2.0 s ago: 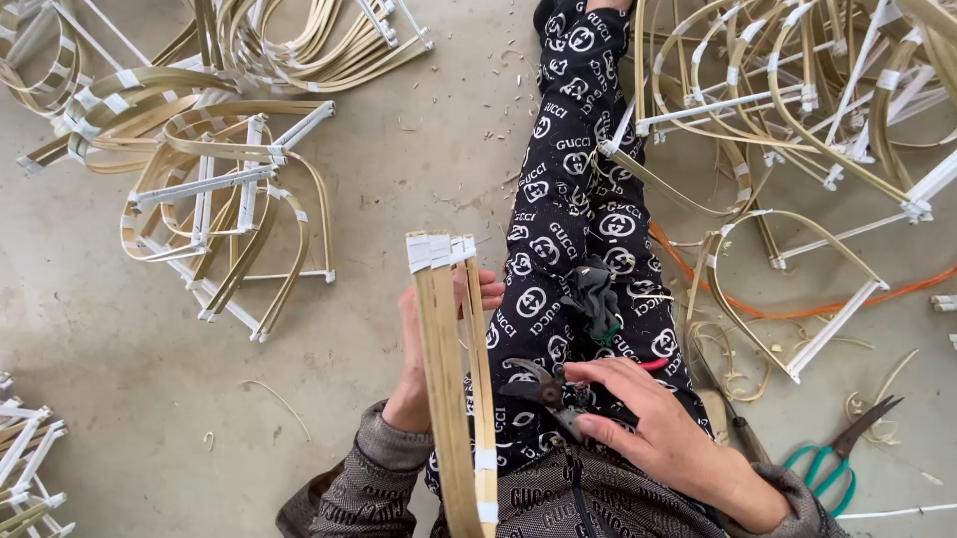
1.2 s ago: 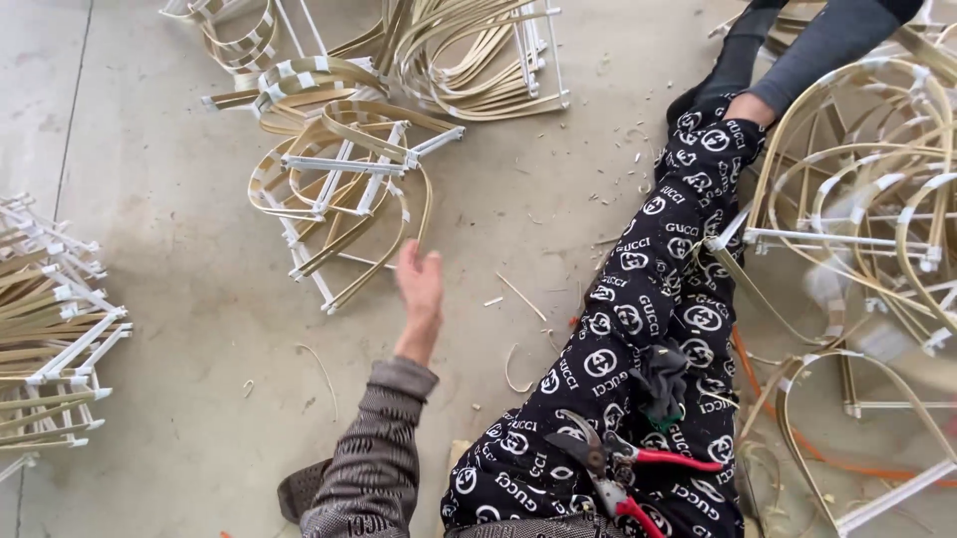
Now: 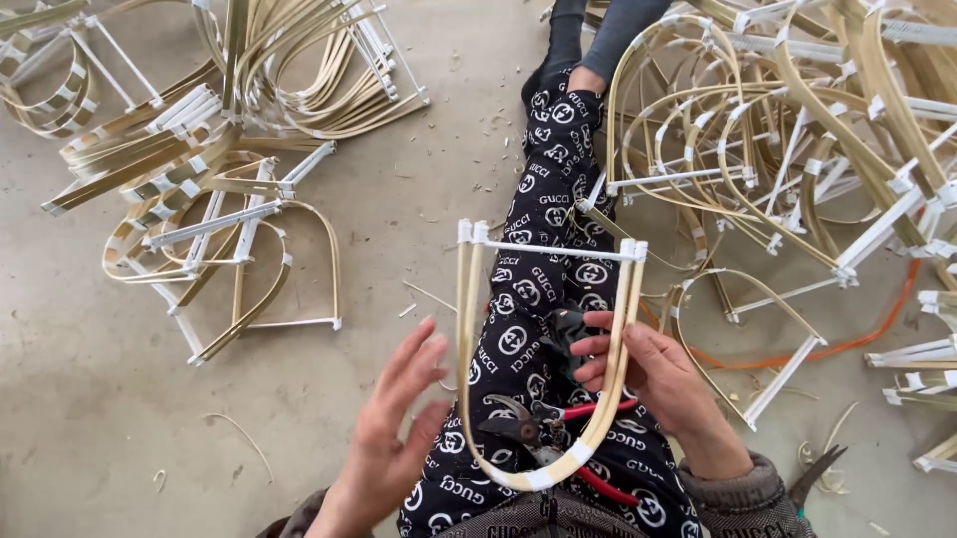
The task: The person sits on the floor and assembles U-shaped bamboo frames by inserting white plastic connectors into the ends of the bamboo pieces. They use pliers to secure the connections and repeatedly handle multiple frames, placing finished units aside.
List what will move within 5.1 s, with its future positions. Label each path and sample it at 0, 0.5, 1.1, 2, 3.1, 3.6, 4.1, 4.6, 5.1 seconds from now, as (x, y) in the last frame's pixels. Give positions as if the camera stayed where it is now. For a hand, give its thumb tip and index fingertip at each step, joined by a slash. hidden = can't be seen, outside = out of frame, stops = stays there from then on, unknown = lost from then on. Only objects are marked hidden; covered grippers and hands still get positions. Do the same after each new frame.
U-shaped bamboo frame with white crossbar: (547, 351) (495, 396) (509, 385) (532, 364) (912, 47) stops
U-shaped bamboo frame with white crossbar: hidden hidden hidden hidden hidden hidden (451, 345) (433, 412) (547, 459)
red-handled pruning shears: (546, 433) (546, 433) (546, 433) hidden hidden hidden hidden (562, 434) (695, 393)
left hand: (447, 406)/(452, 350) (439, 305)/(445, 284) (414, 298)/(434, 282) unknown
right hand: (634, 324)/(590, 320) (533, 492)/(524, 483) (560, 461)/(545, 438) (558, 373)/(546, 357) (599, 319)/(584, 305) unknown

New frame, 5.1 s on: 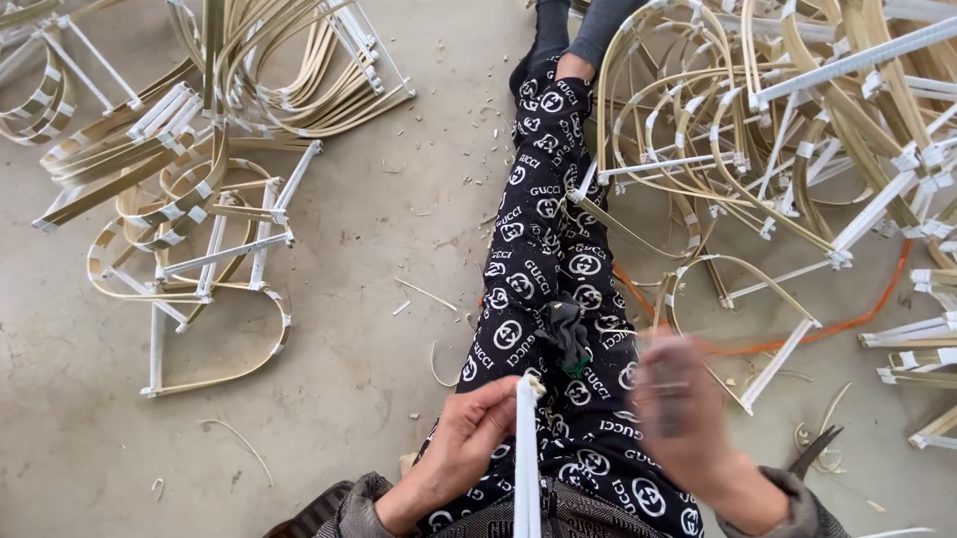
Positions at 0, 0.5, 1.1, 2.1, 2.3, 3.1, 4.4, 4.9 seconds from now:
U-shaped bamboo frame with white crossbar: (526, 463) (529, 470) (532, 476) (546, 494) (522, 477) (536, 454) (502, 374) (507, 368)
red-handled pruning shears: (668, 392) (596, 413) (606, 407) (576, 436) (602, 396) (567, 393) (547, 443) (547, 443)
left hand: (517, 402)/(539, 389) (521, 412)/(542, 398) (524, 412)/(545, 398) (531, 429)/(554, 417) (493, 412)/(514, 393) (539, 403)/(553, 374) (407, 332)/(415, 295) (443, 365)/(398, 286)
right hand: (629, 376)/(632, 343) (606, 431)/(597, 368) (610, 440)/(603, 367) (580, 443)/(572, 402) (587, 399)/(598, 388) (535, 417)/(529, 394) (595, 468)/(579, 427) (583, 490)/(578, 445)

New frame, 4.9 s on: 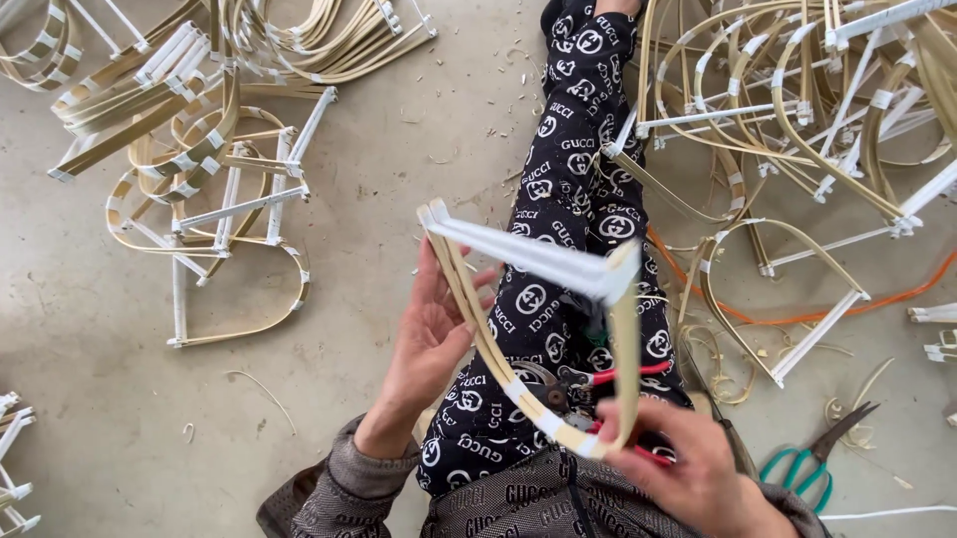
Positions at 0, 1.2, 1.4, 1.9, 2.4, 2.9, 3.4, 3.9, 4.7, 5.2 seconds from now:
U-shaped bamboo frame with white crossbar: (541, 326) hidden hidden outside outside outside outside outside hidden hidden
U-shaped bamboo frame with white crossbar: (239, 291) (243, 309) (324, 282) (562, 318) (475, 392) (523, 420) (502, 349) (551, 378) (524, 315) (615, 359)
knife with dark blade and wooden handle: (718, 411) (718, 411) (718, 411) (718, 411) (718, 411) (718, 411) (718, 411) (718, 411) (718, 411) (746, 420)
left hand: (472, 320)/(429, 235) (321, 317)/(313, 302) (334, 322)/(333, 300) (422, 455)/(441, 459) (514, 337)/(525, 287) (521, 335)/(540, 313) (433, 311)/(436, 270) (492, 452)/(504, 377) (495, 377)/(508, 361) (521, 387)/(542, 367)
right hand: (612, 453)/(610, 409) (650, 312)/(631, 284) (576, 336)/(554, 317) (555, 317)/(527, 306) (534, 353)/(530, 344) (580, 446)/(565, 356) (573, 375)/(559, 330) (594, 327)/(579, 310) (761, 374)/(764, 363) (734, 367)/(733, 355)

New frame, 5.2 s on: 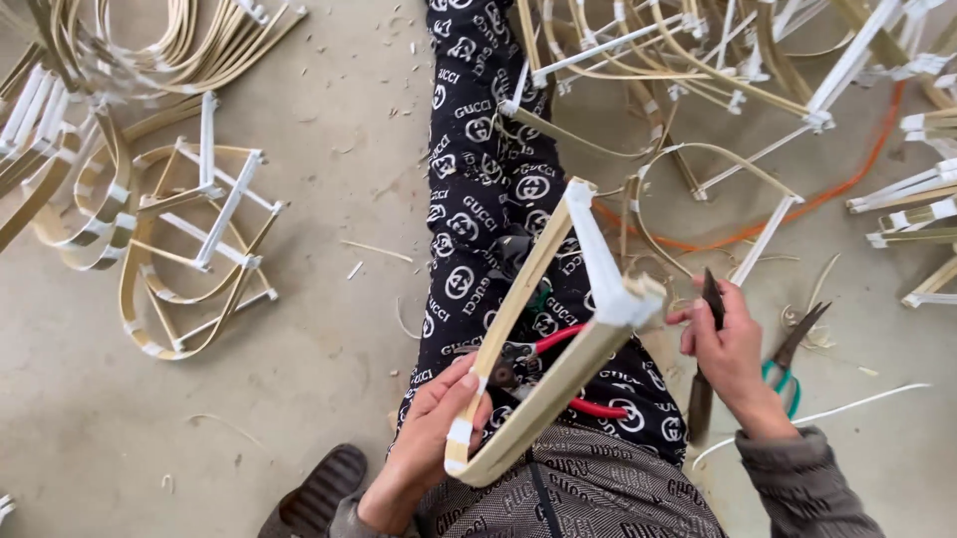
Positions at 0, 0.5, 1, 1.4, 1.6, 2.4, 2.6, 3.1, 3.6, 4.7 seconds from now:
U-shaped bamboo frame with white crossbar: (546, 336) (548, 355) (545, 385) (538, 422) (509, 445) (584, 441) (569, 450) (538, 460) (558, 458) (522, 483)
knife with dark blade and wooden handle: (706, 359) (637, 461) (602, 466) (565, 470) (612, 457) (553, 478) (548, 482) (548, 474) (557, 469) (569, 475)
left hand: (469, 378)/(492, 350) (489, 398)/(507, 384) (500, 400)/(526, 387) (479, 437)/(501, 428) (451, 464)/(467, 450) (476, 470)/(500, 470) (457, 494)/(479, 491) (463, 451)/(487, 450) (451, 488)/(464, 484) (444, 499)/(468, 486)
right hand: (692, 304)/(691, 291) (555, 397)/(526, 363) (524, 424)/(513, 371) (512, 443)/(497, 406) (533, 420)/(519, 378) (527, 455)/(512, 432) (527, 456)/(513, 427) (525, 453)/(512, 417) (539, 435)/(531, 410) (538, 434)/(521, 418)

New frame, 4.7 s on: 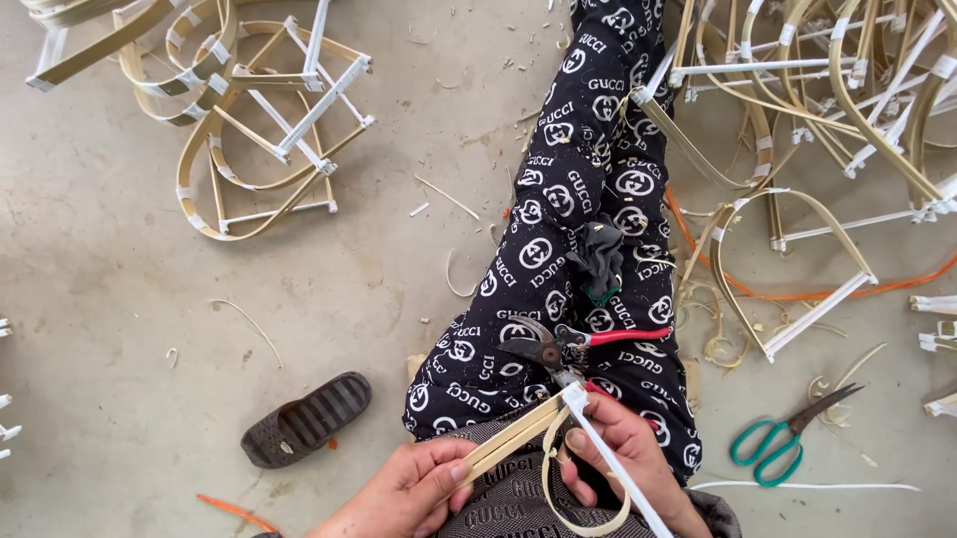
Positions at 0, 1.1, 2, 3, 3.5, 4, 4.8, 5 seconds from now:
U-shaped bamboo frame with white crossbar: (546, 475) (496, 251) (486, 374) (621, 361) (631, 374) (616, 409) (621, 437) (591, 441)
knife with dark blade and wooden handle: (595, 481) (728, 435) (656, 431) (626, 421) (590, 458) (584, 451) (567, 463) (565, 463)
left hand: (465, 469)/(489, 462) (440, 277)/(454, 267) (554, 182)/(578, 166) (524, 334)/(541, 338) (526, 331)/(549, 330) (490, 359)/(507, 358) (460, 404)/(476, 408) (429, 429)/(444, 432)
right hand: (576, 433)/(559, 412) (699, 343)/(724, 296) (608, 347)/(562, 326) (576, 366)/(561, 349) (556, 412)/(539, 366) (564, 407)/(552, 362) (555, 431)/(541, 387) (560, 423)/(548, 384)

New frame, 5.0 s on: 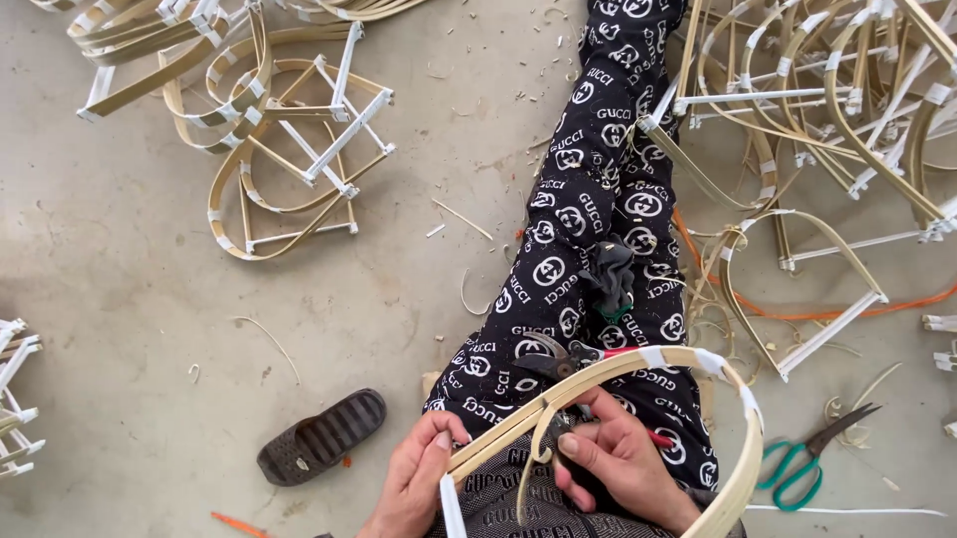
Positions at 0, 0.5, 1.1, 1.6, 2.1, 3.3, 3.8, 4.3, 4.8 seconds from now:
U-shaped bamboo frame with white crossbar: (606, 456) (555, 460) (555, 467) (539, 478) (511, 467) (528, 431) (450, 391) (516, 415) (535, 434)
knife with dark blade and wooden handle: (580, 475) (571, 481) (553, 490) (554, 492) (586, 484) (640, 466) (760, 422) (667, 476) (656, 493)
left hand: (445, 440)/(460, 444) (509, 438)/(537, 423) (479, 469)/(504, 451) (460, 498)/(484, 478) (470, 478)/(494, 457) (525, 383)/(543, 360) (520, 368)/(533, 335) (544, 394)/(552, 359) (549, 384)/(566, 380)
right hand: (576, 435)/(563, 397) (548, 442)/(534, 400) (531, 455)/(510, 430) (540, 460)/(525, 428) (542, 452)/(537, 401) (558, 398)/(558, 356) (737, 347)/(746, 307) (599, 382)/(575, 348) (586, 402)/(561, 364)

